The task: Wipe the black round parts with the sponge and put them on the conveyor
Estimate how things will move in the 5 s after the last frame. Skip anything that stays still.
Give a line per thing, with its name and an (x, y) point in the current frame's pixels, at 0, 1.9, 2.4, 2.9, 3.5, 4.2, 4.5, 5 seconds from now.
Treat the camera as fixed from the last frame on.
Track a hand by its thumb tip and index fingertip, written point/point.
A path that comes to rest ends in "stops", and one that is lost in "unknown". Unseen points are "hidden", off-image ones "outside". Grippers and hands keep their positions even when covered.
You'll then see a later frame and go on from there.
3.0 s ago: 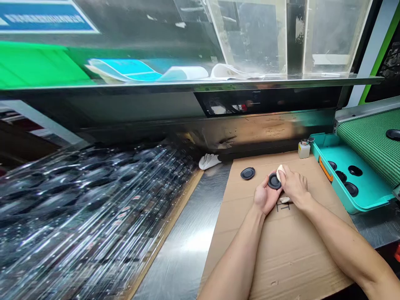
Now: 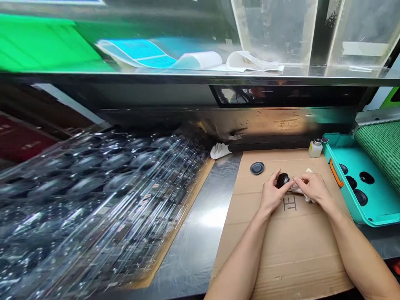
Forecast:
black round part: (283, 180) (248, 218) stops
black round part: outside outside outside (332, 169) (276, 182) (274, 180) (277, 179) (282, 180)
cream half-round sponge: (309, 172) (302, 175) hidden hidden (308, 175) stops
small white cloth: (300, 191) (305, 198) (305, 198) (305, 198) (297, 187) (319, 141) (312, 143) (281, 180)
left hand: (290, 182)/(282, 169) (252, 225)/(257, 209) (398, 154)/(381, 147) (329, 165)/(328, 159) (280, 178)/(280, 177) (270, 173)/(275, 168) (274, 170)/(282, 169) (278, 173)/(289, 171)
right hand: (297, 177)/(298, 183) (298, 178)/(300, 172) unknown

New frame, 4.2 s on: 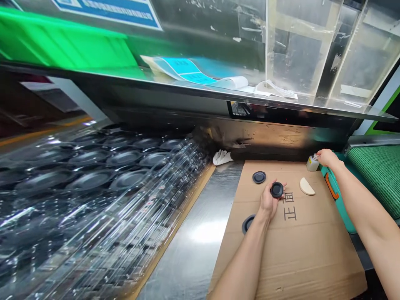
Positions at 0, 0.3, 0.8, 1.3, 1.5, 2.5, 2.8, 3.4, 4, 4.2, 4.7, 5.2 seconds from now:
black round part: (277, 190) (281, 189) (285, 190) (287, 195) (286, 196) (286, 192) (286, 195) (287, 194) (282, 191) (282, 190) (285, 192) (285, 193)
small white cloth: (316, 157) (312, 158) (284, 190) (291, 191) (289, 187) (284, 202) (289, 192) (292, 189) (287, 196) (288, 193) (288, 197) (286, 188)
left hand: (273, 183)/(277, 179) (278, 181)/(285, 180) (281, 184)/(291, 183) (283, 187)/(291, 187) (284, 186)/(291, 186) (282, 186)/(290, 183) (284, 187)/(292, 187) (284, 186)/(290, 186) (276, 184)/(284, 181) (276, 184)/(283, 181) (280, 185)/(287, 183) (282, 187)/(289, 184)
right hand: (318, 159)/(317, 157) (315, 158)/(312, 158) (286, 195)/(282, 193) (289, 192)/(288, 192) (289, 188)/(288, 189) (283, 199)/(281, 199) (288, 193)/(286, 194) (292, 189)/(291, 190) (288, 196)/(286, 196) (287, 196)/(285, 197) (286, 198)/(285, 201) (289, 192)/(286, 193)

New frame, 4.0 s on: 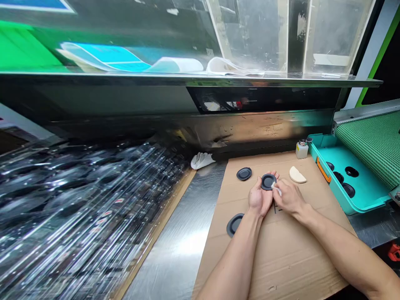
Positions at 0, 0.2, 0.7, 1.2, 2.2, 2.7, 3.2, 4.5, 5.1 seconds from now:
cream half-round sponge: (298, 175) (298, 175) (298, 175) (298, 175) (298, 175) (294, 172) (266, 186) (271, 195) (272, 185)
small white cloth: (276, 187) (276, 183) (276, 187) (273, 179) (272, 186) (288, 191) (303, 195) stops
right hand: (276, 187)/(275, 187) (275, 187)/(273, 188) (275, 189)/(273, 192) (277, 182)/(274, 183) (274, 185)/(272, 185) (293, 182)/(296, 185) (269, 190)/(265, 184) (270, 192)/(268, 187) (274, 182)/(275, 175)

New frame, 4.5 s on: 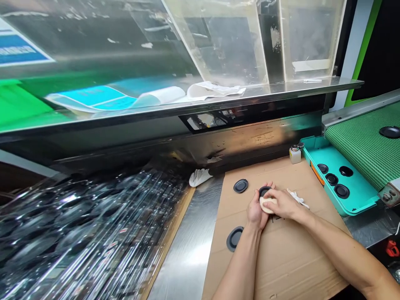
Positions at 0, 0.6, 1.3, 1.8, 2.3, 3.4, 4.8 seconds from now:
black round part: (264, 193) (264, 196) (270, 196) (266, 194) (270, 193) hidden (272, 201)
cream half-round sponge: (267, 204) (269, 194) (287, 178) (298, 181) stops
small white cloth: (298, 198) (298, 198) (298, 198) (277, 188) (277, 183) (277, 193) (276, 194)
right hand: (266, 202)/(264, 197) (270, 191)/(270, 184) (287, 178)/(287, 176) (279, 191)/(278, 191) (279, 184)/(277, 183) (275, 192)/(272, 191) (275, 193)/(274, 193)

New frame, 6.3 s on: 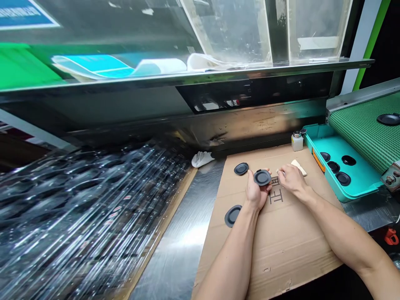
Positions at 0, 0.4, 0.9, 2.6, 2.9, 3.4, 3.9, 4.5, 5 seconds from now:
black round part: (262, 178) (265, 174) (268, 176) hidden hidden hidden (242, 168) stops
black round part: (389, 119) (389, 119) (389, 119) (389, 119) (389, 119) (389, 119) (372, 127) (274, 169) (273, 171)
cream half-round sponge: (299, 167) (299, 167) (299, 167) hidden hidden hidden hidden (279, 166) (278, 164)
small white cloth: (279, 172) (282, 176) hidden hidden hidden (295, 206) stops
left hand: (252, 168)/(268, 170) (273, 172)/(259, 162) (283, 179)/(261, 159) unknown

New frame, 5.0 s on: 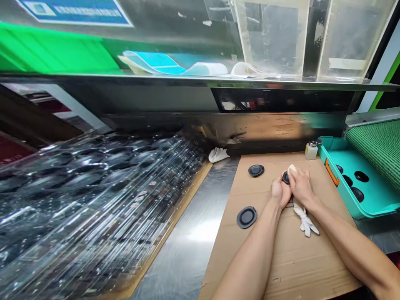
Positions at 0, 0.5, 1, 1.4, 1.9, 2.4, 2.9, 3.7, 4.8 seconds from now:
black round part: (286, 178) (285, 176) (278, 177) (283, 181) (291, 187) (291, 188) (290, 188) (289, 181) (285, 180)
cream half-round sponge: (292, 171) (288, 180) (303, 176) stops
small white cloth: (305, 219) (305, 219) (305, 219) (296, 178) (296, 182) (295, 185) (296, 183) (294, 176) (291, 178)
left hand: (282, 173)/(288, 170) (284, 173)/(288, 170) (271, 171)/(281, 171) (277, 171)/(290, 176) (286, 173)/(296, 187) (288, 176)/(296, 191) (287, 176)/(296, 185) (284, 174)/(295, 173) (281, 175)/(291, 172)
right hand: (287, 179)/(283, 174) (291, 186)/(285, 180) (295, 193)/(301, 192) (298, 179)/(299, 184) (295, 182)/(293, 182) (293, 183)/(293, 184) (296, 183)/(295, 184) (293, 178)/(291, 178) (291, 184)/(287, 184)

